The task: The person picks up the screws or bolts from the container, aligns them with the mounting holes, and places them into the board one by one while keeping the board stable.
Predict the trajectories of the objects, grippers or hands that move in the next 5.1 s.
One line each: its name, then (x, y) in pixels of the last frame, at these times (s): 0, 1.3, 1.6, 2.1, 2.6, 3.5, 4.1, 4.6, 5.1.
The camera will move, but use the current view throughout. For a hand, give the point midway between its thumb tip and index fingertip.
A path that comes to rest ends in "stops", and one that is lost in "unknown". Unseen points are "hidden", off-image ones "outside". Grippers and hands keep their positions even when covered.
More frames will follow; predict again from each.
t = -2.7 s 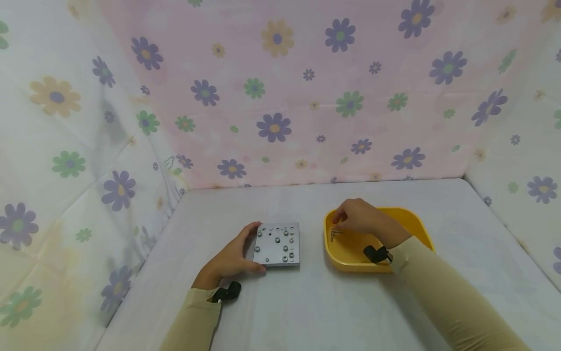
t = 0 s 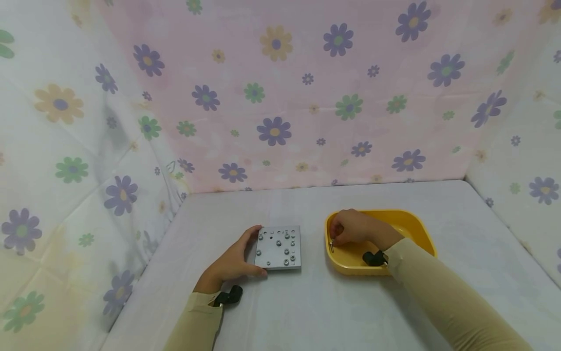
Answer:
small silver screw: (333, 242) (327, 223) (324, 220) (317, 213) (311, 212) (297, 222) (294, 224) stops
right hand: (327, 241) (321, 223) (319, 219) (312, 212) (306, 211) (292, 219) (289, 221) stops

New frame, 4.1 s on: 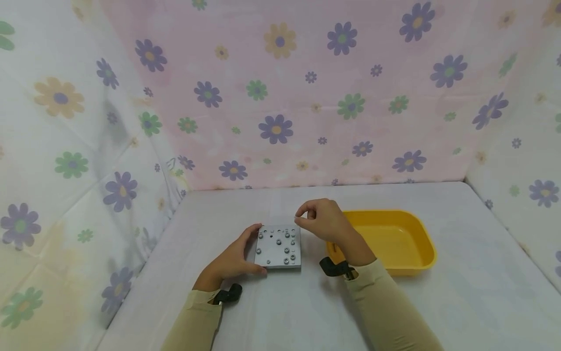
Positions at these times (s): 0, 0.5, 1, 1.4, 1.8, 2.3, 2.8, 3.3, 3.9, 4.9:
right hand: (290, 219) (291, 219) (287, 221) (285, 225) (285, 226) (286, 226) (286, 226) (287, 228) (288, 231) (291, 222)

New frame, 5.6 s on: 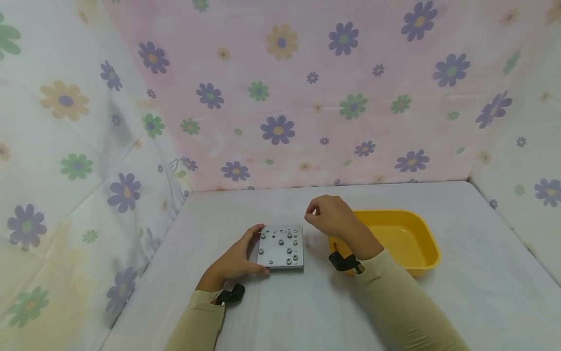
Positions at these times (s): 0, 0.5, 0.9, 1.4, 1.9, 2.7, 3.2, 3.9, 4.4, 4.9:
right hand: (301, 218) (310, 219) (318, 221) (328, 227) (334, 230) (334, 239) (332, 244) (330, 244) (334, 243) (334, 240)

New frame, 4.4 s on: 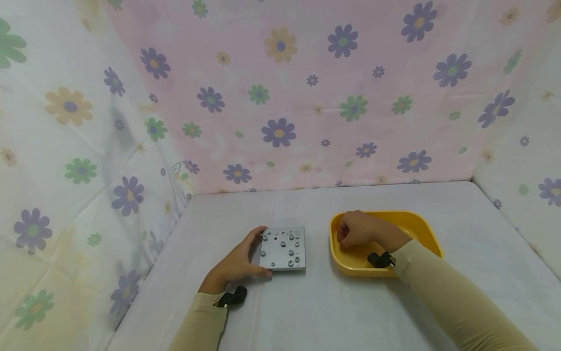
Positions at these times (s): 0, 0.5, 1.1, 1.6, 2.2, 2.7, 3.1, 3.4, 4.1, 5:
small silver screw: (340, 245) (341, 244) (338, 237) (330, 234) (318, 229) (308, 223) (297, 227) (288, 227) (276, 237) (275, 236)
right hand: (335, 244) (336, 242) (331, 232) (324, 230) (313, 225) (301, 219) (290, 223) (282, 223) (270, 233) (269, 233)

